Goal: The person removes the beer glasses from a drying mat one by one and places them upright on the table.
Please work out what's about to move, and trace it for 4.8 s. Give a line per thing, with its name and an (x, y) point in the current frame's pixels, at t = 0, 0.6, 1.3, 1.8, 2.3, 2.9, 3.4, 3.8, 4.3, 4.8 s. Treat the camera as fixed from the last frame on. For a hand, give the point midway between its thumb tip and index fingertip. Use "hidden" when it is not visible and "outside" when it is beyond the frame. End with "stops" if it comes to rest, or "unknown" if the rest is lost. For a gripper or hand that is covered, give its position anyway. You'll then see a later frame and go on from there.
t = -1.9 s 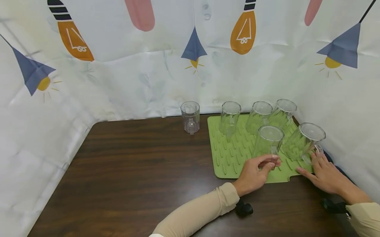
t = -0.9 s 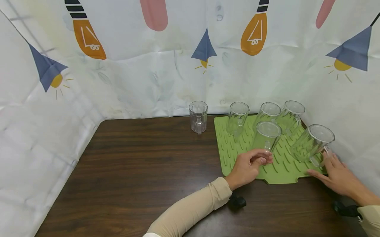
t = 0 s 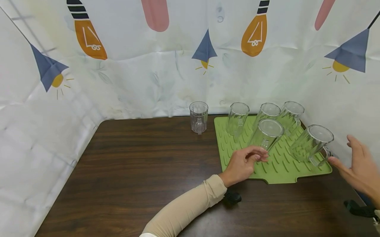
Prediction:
clear glass beer mug: (265, 136) (265, 135) (265, 135) (263, 133) (262, 131) (256, 129) (251, 128) (247, 128) (244, 127) (241, 127)
left hand: (261, 156) (256, 154) (252, 152) (247, 154) (245, 153) (240, 151) (243, 148) (241, 148) (237, 148) (236, 150)
right hand: (339, 144) (345, 126) (324, 117) (308, 117) (297, 120) (284, 121) (270, 123) (261, 127) (254, 129) (251, 130)

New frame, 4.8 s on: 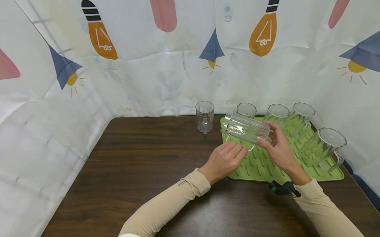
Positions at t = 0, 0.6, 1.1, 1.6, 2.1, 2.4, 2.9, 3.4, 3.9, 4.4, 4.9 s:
clear glass beer mug: (246, 128) (244, 128) (242, 128) (245, 125) (246, 120) (246, 119) (243, 119) (240, 117) (238, 117) stops
left hand: (240, 150) (239, 151) (237, 150) (230, 140) (221, 135) (218, 135) (221, 136) (221, 134) (221, 134) (218, 133) (216, 133)
right hand: (256, 131) (254, 131) (252, 130) (255, 126) (256, 122) (256, 121) (255, 120) (251, 120) (249, 120) stops

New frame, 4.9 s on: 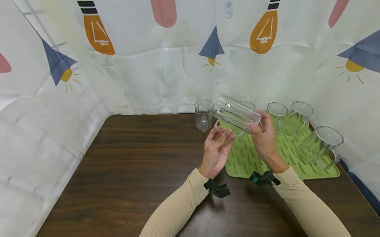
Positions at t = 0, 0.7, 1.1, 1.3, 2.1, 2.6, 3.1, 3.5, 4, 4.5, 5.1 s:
clear glass beer mug: (236, 114) (232, 113) (229, 109) (227, 107) (216, 100) (211, 98) (197, 94) (187, 92) (178, 93) (176, 97) (176, 103)
left hand: (217, 131) (213, 130) (209, 127) (207, 124) (198, 116) (193, 113) (182, 109) (173, 106) (166, 106) (164, 110) (166, 115)
right hand: (248, 117) (245, 115) (254, 113) (262, 113) (311, 112) (339, 112) (351, 121) (349, 131) (344, 142) (332, 152) (321, 159)

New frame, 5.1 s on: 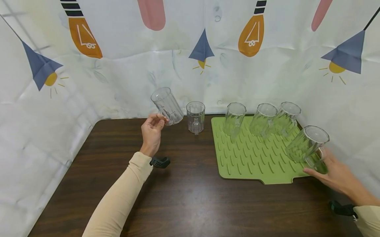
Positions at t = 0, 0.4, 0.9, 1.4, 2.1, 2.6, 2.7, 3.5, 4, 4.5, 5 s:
clear glass beer mug: (167, 106) (169, 109) (171, 112) (175, 116) (178, 117) stops
left hand: (157, 118) (160, 121) (163, 123) (167, 126) (169, 129) (170, 130) (170, 130) (161, 120) (176, 115) (205, 121) (230, 132)
right hand: (310, 157) (307, 159) (306, 160) stops

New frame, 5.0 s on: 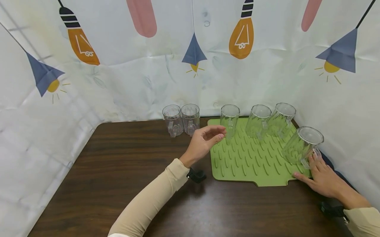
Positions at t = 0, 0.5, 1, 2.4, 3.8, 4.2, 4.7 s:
left hand: (219, 133) (238, 142) (254, 149) (284, 160) (312, 165) stops

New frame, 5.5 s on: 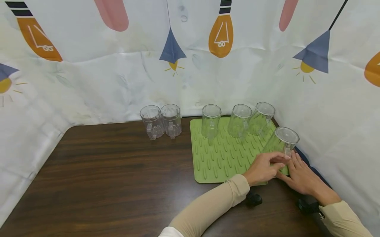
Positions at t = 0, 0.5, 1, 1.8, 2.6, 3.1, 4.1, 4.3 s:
clear glass beer mug: (280, 145) (281, 147) (281, 148) (271, 148) (261, 149) (255, 148) (246, 144) (246, 144)
left hand: (284, 163) (279, 166) (274, 166) (261, 166) (248, 166) (242, 166) (232, 162) (230, 163)
right hand: (278, 164) (278, 163) (279, 163) (281, 163) (281, 163) (281, 163) (281, 144) (280, 143)

